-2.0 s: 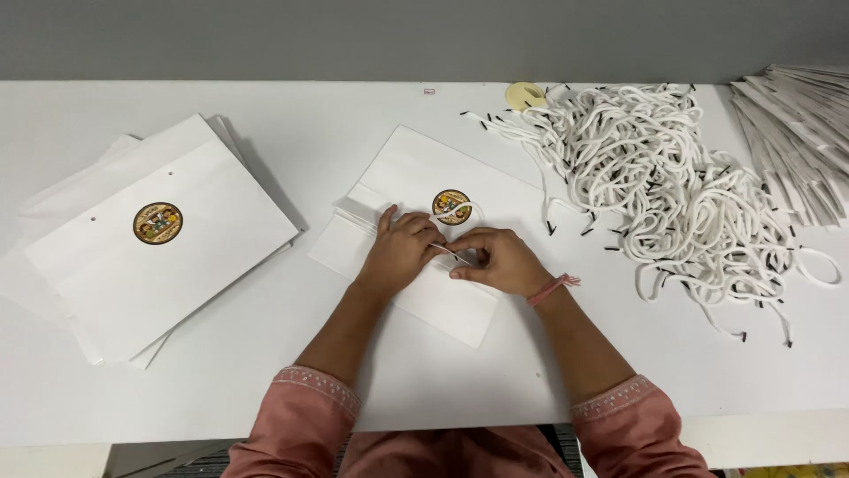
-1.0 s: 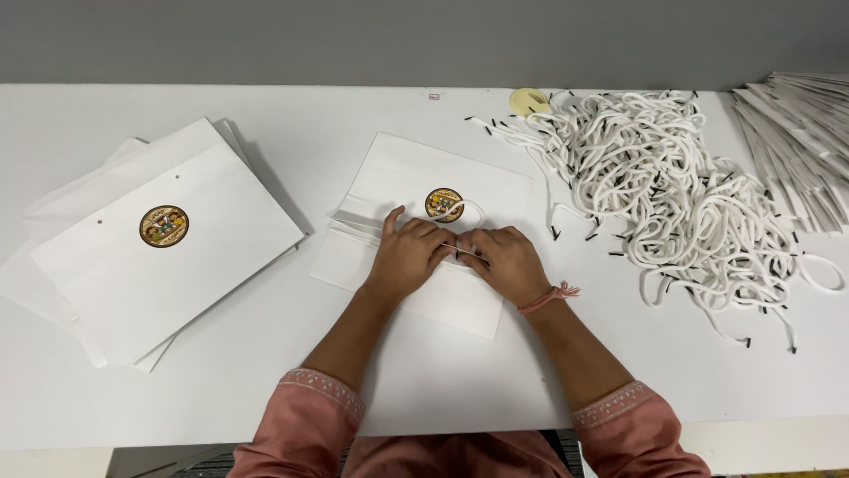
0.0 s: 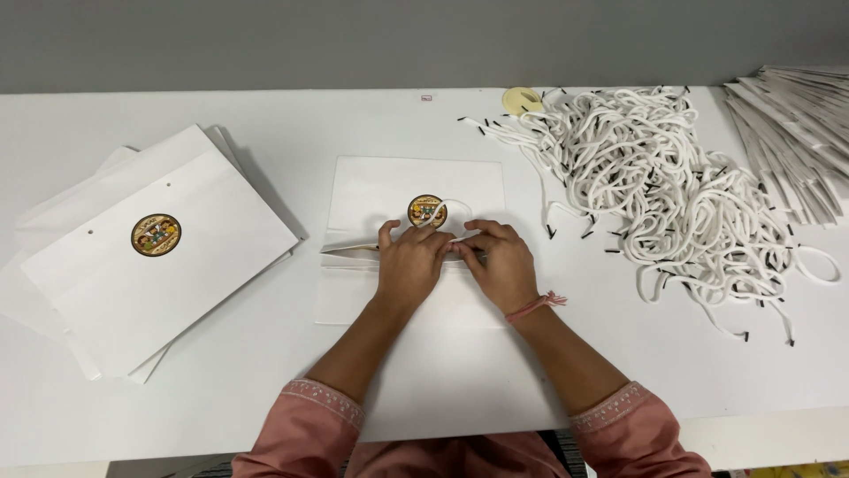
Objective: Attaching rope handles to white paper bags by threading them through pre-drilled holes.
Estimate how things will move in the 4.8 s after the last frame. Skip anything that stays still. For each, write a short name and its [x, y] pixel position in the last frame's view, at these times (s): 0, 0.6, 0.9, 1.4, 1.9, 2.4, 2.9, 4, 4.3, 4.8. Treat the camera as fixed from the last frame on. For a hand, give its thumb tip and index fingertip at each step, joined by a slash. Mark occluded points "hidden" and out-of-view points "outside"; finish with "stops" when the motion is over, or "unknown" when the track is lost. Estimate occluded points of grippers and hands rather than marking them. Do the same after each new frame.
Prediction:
white paper bag with round logo: [414, 243] [421, 246] [433, 250] [428, 244] [437, 241] [437, 240] [424, 232] [434, 237] stops
white rope handle with black tips: [454, 200] [467, 213] [471, 226] [471, 206] [442, 234] [456, 222] [443, 211] [448, 208] hidden hidden
white rope handle with black tips: hidden hidden hidden hidden hidden hidden [567, 212] [533, 202] [493, 225] [471, 238]
left hand: [445, 243]/[447, 241] [458, 256]/[453, 252] [467, 267]/[460, 265] [438, 250]/[456, 231] [422, 260]/[407, 232] [413, 241]/[431, 212] [405, 247]/[424, 243] [425, 254]/[437, 234] stops
right hand: [458, 248]/[459, 245] [485, 251]/[467, 240] [486, 260]/[477, 254] [490, 254]/[491, 241] [507, 223]/[501, 219] [516, 207]/[511, 201] [565, 210]/[568, 210] [534, 210]/[531, 204] [493, 236]/[481, 221] [471, 229]/[467, 219]

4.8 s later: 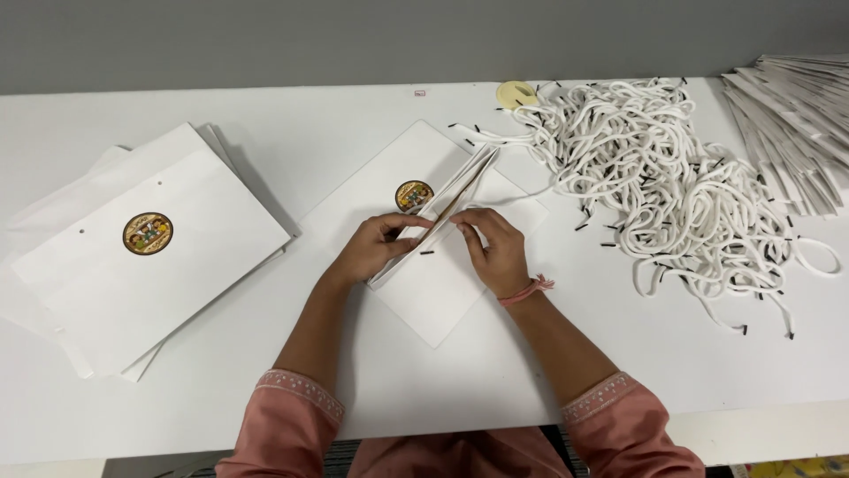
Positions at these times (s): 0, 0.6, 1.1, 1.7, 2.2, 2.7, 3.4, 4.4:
white rope handle with black tips: [458, 231] [448, 238] [452, 244] [452, 244] [452, 244] [444, 255] [444, 251] [436, 253]
white rope handle with black tips: [520, 198] [502, 199] [518, 190] [394, 273] [548, 199] [539, 207] stops
left hand: [416, 245]/[430, 226] [414, 243]/[428, 224] [416, 244]/[428, 226] [415, 244]/[427, 227] [415, 245]/[428, 227] [414, 248]/[428, 228] [419, 246]/[434, 229] [421, 261]/[427, 251]
right hand: [461, 223]/[456, 213] [461, 228]/[459, 219] [487, 221]/[486, 215] [463, 251]/[452, 251] [509, 218]/[503, 189] [438, 261]/[437, 258] stops

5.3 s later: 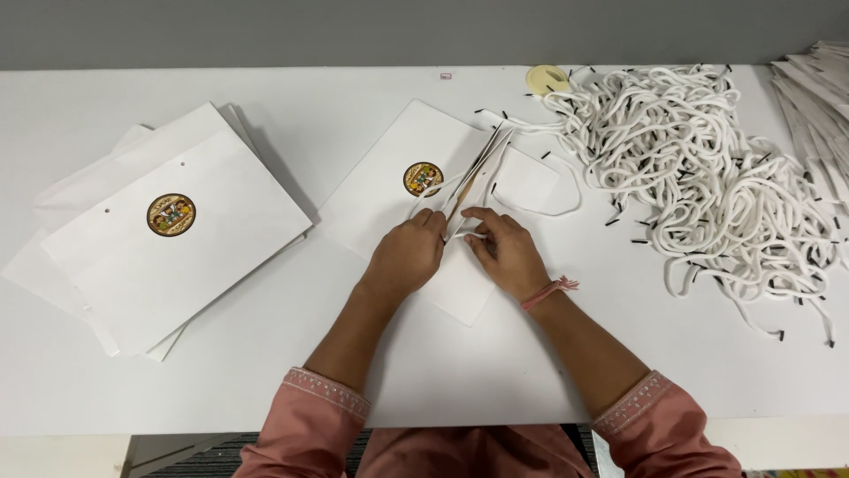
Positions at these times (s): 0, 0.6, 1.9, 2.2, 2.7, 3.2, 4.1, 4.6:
white paper bag with round logo: [444, 210] [446, 207] [470, 247] [473, 248] stops
white rope handle with black tips: [432, 190] [436, 185] hidden hidden [470, 222] stops
white rope handle with black tips: [467, 234] [506, 225] [504, 247] [508, 248] [509, 248] [517, 250] [520, 249] [519, 241]
left hand: [436, 237]/[439, 233] [439, 237]/[454, 201] [456, 267]/[488, 228] [453, 271]/[492, 229] [462, 276]/[504, 245] [464, 284]/[505, 254] [467, 285]/[509, 252] [458, 279]/[498, 240]
right hand: [466, 238]/[466, 214] [558, 222]/[552, 220] [523, 204]/[524, 196] [519, 208]/[519, 201] [530, 219]/[519, 207] [533, 224]/[523, 217] [532, 214]/[526, 222] [535, 212]/[531, 203]

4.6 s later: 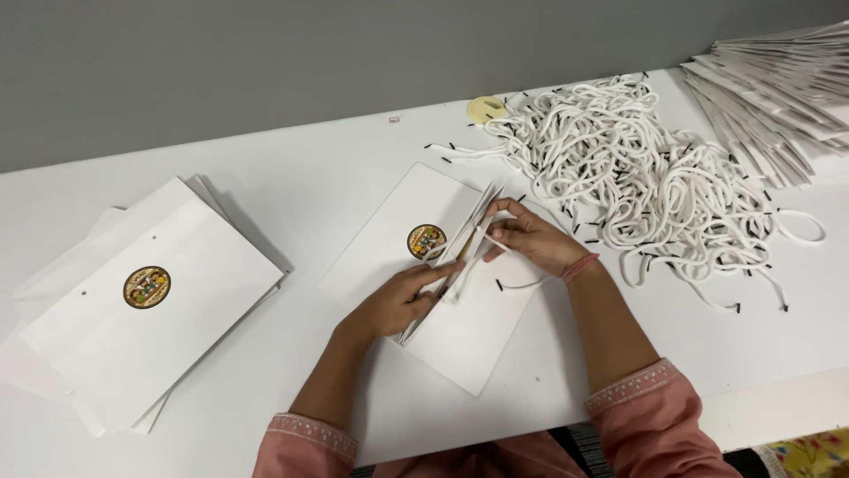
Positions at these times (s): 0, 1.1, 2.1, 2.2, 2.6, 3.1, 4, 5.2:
white paper bag with round logo: [443, 275] [436, 249] [399, 220] [401, 222] [361, 208] [334, 206] [323, 190] [322, 193]
white rope handle with black tips: [435, 250] [430, 220] hidden hidden hidden [336, 204] [320, 180] [327, 182]
white rope handle with black tips: [475, 259] [475, 247] [443, 273] [440, 280] [410, 241] [346, 251] [322, 234] [331, 239]
white paper bag with round logo: [150, 300] [150, 300] [150, 300] [150, 300] [150, 300] [150, 300] [150, 300] [346, 358]
left hand: [430, 304]/[461, 262] [413, 264]/[392, 232] [379, 257]/[371, 230] [368, 250]/[360, 233] [331, 243]/[315, 220] [319, 246]/[296, 216] [287, 215]/[267, 187] [325, 337]/[275, 322]
right hand: [490, 231]/[486, 223] [490, 217]/[490, 205] [450, 281]/[445, 283] [446, 289]/[437, 288] [464, 270]/[452, 261] [466, 249]/[451, 233] [472, 238]/[457, 227] [479, 230]/[470, 220]

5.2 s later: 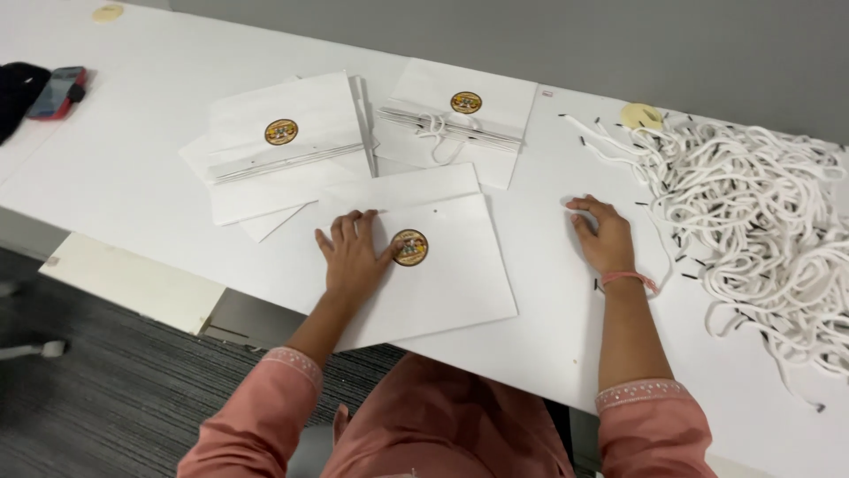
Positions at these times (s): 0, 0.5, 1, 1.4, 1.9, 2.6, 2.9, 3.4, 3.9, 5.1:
white rope handle with black tips: [669, 270] [663, 296] [663, 267] [607, 244] [626, 244] [605, 249] [609, 252] [604, 250] [604, 250] [595, 238]
white paper bag with round logo: [414, 260] [478, 271] [518, 267] [555, 259] [557, 228] [554, 243] [554, 245] [554, 240] [553, 245] [566, 246]
left hand: [402, 242]/[370, 212] [463, 254]/[434, 213] [516, 250]/[487, 200] [532, 240]/[520, 212] [529, 238]/[515, 211] [520, 229]/[516, 219] [517, 228]/[515, 219] [516, 227]/[512, 216] [502, 221]/[509, 222] [503, 234]/[508, 225]
right hand: [576, 218]/[572, 205] [641, 305]/[646, 288] [631, 273]/[631, 271] [540, 202]/[537, 202] [546, 208]/[547, 205] [534, 224]/[534, 216] [534, 226]/[538, 219] [528, 233]/[530, 226] [522, 238]/[526, 232] [508, 239]/[517, 234]

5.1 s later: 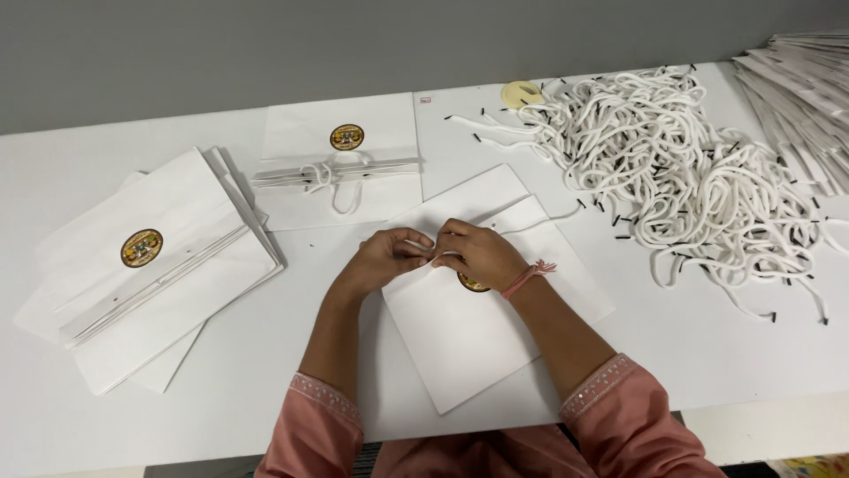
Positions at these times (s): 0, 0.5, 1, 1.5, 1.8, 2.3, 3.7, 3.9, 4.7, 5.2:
white rope handle with black tips: [515, 231] [504, 234] [508, 239] [550, 216] [567, 208] [473, 249] [486, 262] stops
white paper bag with round logo: [486, 284] [484, 282] [486, 283] [462, 281] [459, 280] [462, 287] [455, 287] stops
left hand: [427, 262]/[429, 248] [422, 256]/[430, 243] [434, 263]/[430, 243] [408, 265]/[408, 250] [405, 263]/[405, 248] [450, 249]/[436, 241] [469, 243]/[460, 227] stops
right hand: [434, 266]/[441, 256] [431, 266]/[433, 252] [438, 241]/[464, 250] [689, 173]/[659, 212] [715, 179]/[689, 186] [514, 207]/[506, 199] [474, 242]/[469, 234] [477, 239]/[473, 234] [473, 241]/[477, 235] [472, 239]/[473, 213]

